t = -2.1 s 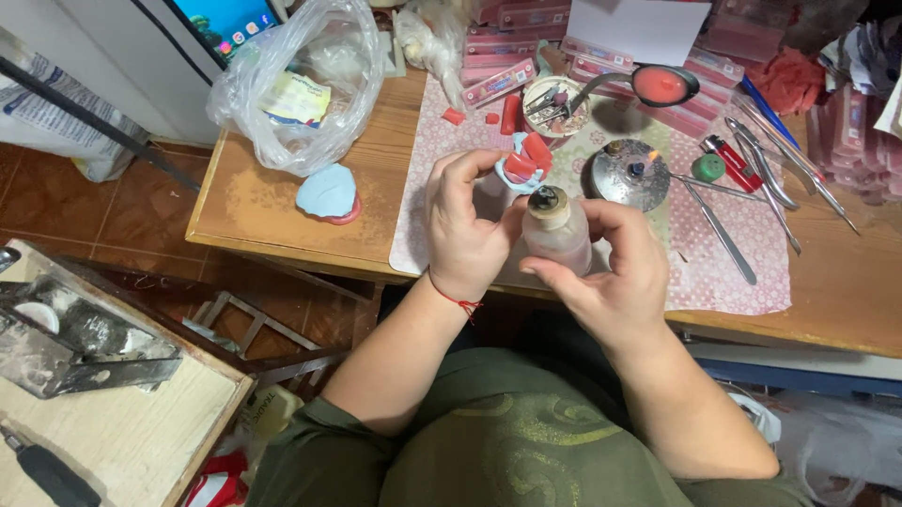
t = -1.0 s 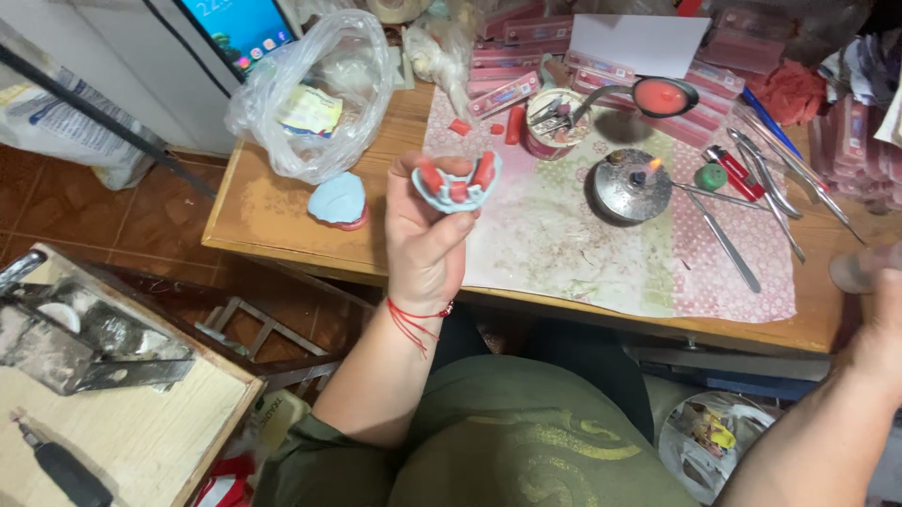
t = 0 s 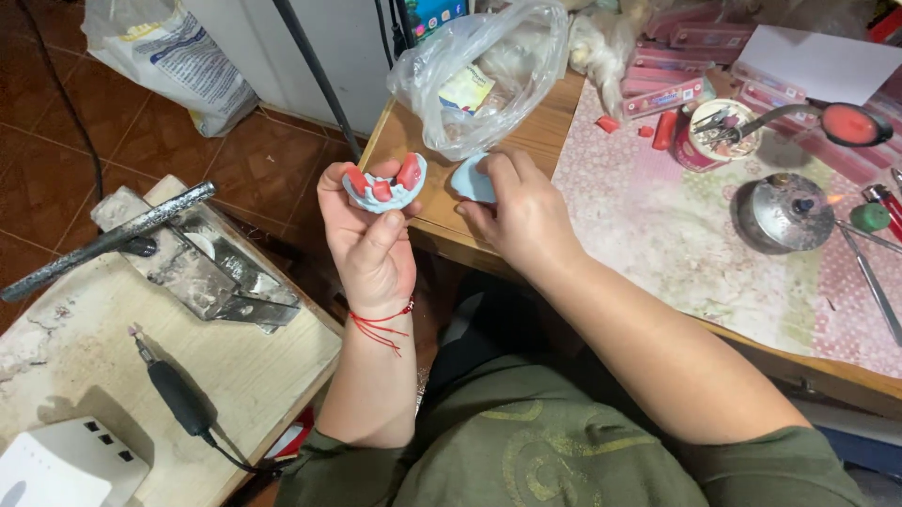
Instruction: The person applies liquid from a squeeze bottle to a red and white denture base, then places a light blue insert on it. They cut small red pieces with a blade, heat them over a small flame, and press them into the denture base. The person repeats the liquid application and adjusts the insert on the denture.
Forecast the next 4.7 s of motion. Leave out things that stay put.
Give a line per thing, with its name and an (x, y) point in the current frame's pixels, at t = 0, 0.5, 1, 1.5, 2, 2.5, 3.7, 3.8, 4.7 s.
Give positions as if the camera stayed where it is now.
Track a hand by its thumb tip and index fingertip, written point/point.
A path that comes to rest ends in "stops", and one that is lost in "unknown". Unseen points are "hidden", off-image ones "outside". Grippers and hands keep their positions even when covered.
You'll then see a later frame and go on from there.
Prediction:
light blue dental cast with red wax blocks: (383, 184) (373, 189) (398, 186) (373, 193) (336, 212) (343, 214) (452, 172) (454, 172) (445, 179)
light blue dental cast with red horseshoe wax rim: (478, 179) (587, 153) (652, 203) (660, 195) stops
left hand: (398, 211)/(344, 173) (389, 217)/(336, 176) (408, 216)/(364, 175) (380, 222)/(331, 175) (342, 247)/(289, 192) (355, 244)/(296, 194) (451, 211)/(460, 167) (452, 204)/(459, 170) (411, 193)/(452, 186)
right hand: (467, 211)/(484, 172) (576, 153)/(587, 144) (659, 177)/(677, 193) (456, 189)/(430, 168) (404, 253)/(406, 166) (443, 204)/(410, 184) (522, 151)/(494, 127) (517, 152)/(492, 132) (499, 177)/(469, 179)

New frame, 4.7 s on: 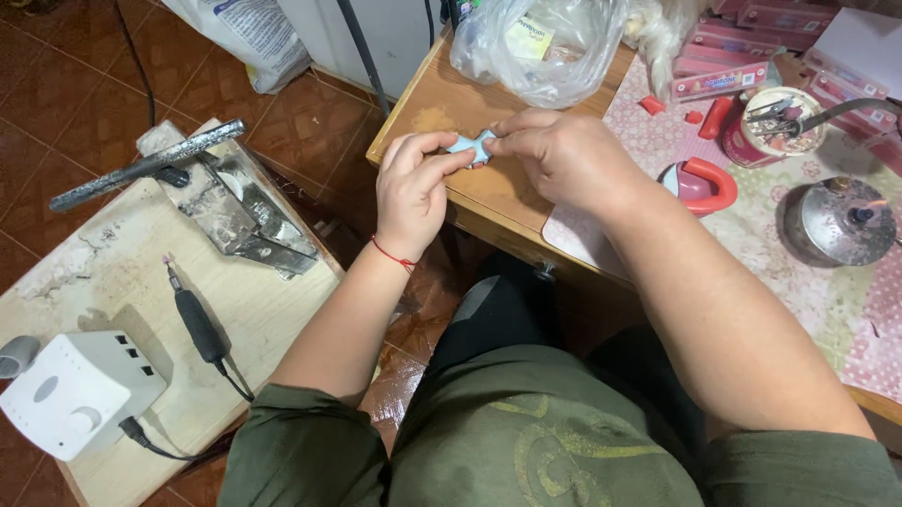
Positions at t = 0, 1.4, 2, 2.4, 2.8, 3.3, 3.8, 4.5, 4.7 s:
left hand: (432, 158)/(473, 155) (432, 167)/(470, 157) (439, 167)/(478, 159) (439, 167)/(478, 159) (437, 172)/(476, 151) stops
right hand: (525, 152)/(493, 152) (522, 156)/(491, 148) (527, 154)/(498, 153) (528, 155)/(496, 154) (536, 149)/(493, 129) (534, 143)/(494, 144) (532, 146)/(495, 144) (529, 154)/(491, 154) (530, 155)/(491, 154)

